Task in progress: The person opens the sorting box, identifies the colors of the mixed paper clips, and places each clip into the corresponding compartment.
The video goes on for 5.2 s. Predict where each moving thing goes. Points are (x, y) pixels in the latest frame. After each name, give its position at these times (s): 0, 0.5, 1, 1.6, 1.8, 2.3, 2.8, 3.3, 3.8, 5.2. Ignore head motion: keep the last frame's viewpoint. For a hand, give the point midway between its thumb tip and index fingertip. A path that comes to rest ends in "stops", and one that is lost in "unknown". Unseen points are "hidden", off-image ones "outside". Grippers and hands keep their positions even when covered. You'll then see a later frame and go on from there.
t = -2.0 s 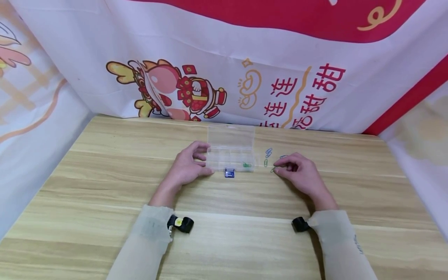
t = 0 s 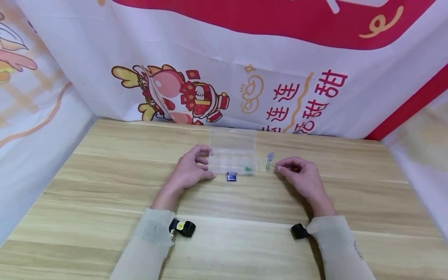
green paper clip: (274, 165) (265, 163) (255, 163) (251, 167) hidden hidden hidden hidden hidden hidden
green paper clip: hidden hidden hidden (295, 163) (295, 163) (295, 163) (293, 162) (293, 162) (293, 159) (272, 159)
right hand: (274, 165) (266, 162) (256, 164) (253, 164) (263, 163) (296, 158) (293, 162) (293, 162) (293, 159) (272, 159)

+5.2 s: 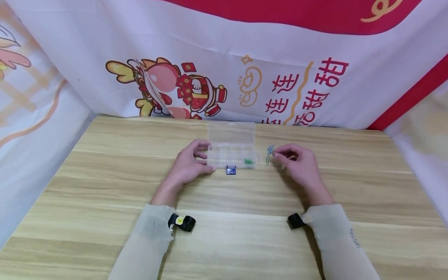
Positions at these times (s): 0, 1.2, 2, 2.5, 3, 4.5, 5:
green paper clip: (267, 160) hidden (267, 161) (267, 160) (272, 154) (252, 160) (251, 161)
right hand: (271, 153) (257, 159) (266, 161) (268, 161) (272, 154) (253, 160) (252, 160)

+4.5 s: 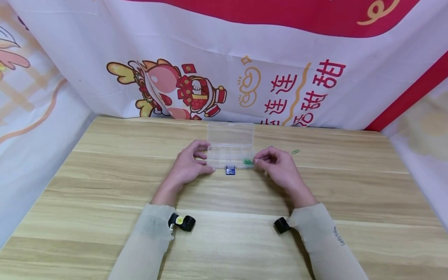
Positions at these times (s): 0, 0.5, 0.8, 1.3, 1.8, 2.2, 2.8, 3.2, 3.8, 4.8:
right hand: (252, 160) (251, 160) (252, 159) (283, 151) (298, 149) (294, 151) (296, 151) (296, 149) (296, 148) (293, 144)

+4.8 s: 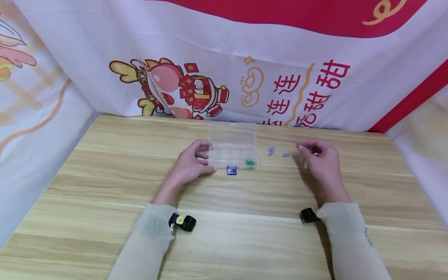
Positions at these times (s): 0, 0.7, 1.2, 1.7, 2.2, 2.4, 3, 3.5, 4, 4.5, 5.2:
green paper clip: (297, 144) (264, 151) (252, 159) hidden hidden hidden hidden hidden hidden hidden hidden
blue paper clip: (287, 155) (287, 155) (287, 155) (287, 155) (287, 155) (286, 154) (285, 154) (285, 153) (286, 152) (288, 148) (279, 148)
right hand: (296, 144) (265, 152) (253, 158) (264, 153) (289, 150) (287, 152) (286, 154) (287, 155) (288, 153) (289, 149) (280, 149)

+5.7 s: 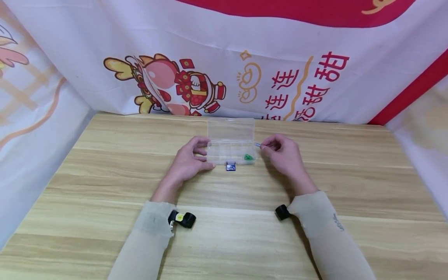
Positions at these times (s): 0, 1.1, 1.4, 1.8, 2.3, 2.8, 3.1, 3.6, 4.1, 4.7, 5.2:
blue paper clip: (258, 145) (249, 151) (249, 151) (249, 151) (249, 151) (249, 151) (249, 151) (249, 151) (249, 151) (249, 151) hidden
blue paper clip: (270, 148) (270, 148) (270, 148) (270, 148) (274, 149) (275, 151) (275, 150) (276, 146) (276, 137) (254, 142) (248, 146)
right hand: (260, 146) (268, 143) (276, 144) (269, 146) (273, 148) (276, 151) (276, 152) (276, 147) (276, 138) (255, 144) (249, 144)

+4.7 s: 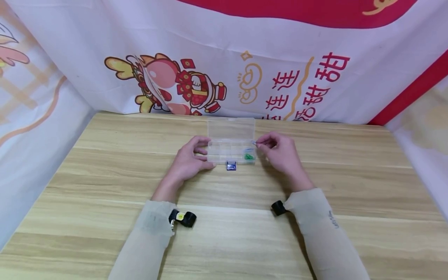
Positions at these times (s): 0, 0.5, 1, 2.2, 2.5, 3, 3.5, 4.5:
blue paper clip: hidden hidden hidden (269, 145) (271, 145) (274, 139) (264, 141) (250, 147)
right hand: (255, 144) (250, 144) (264, 141) (271, 145) (273, 145) (274, 140) (265, 142) (251, 146)

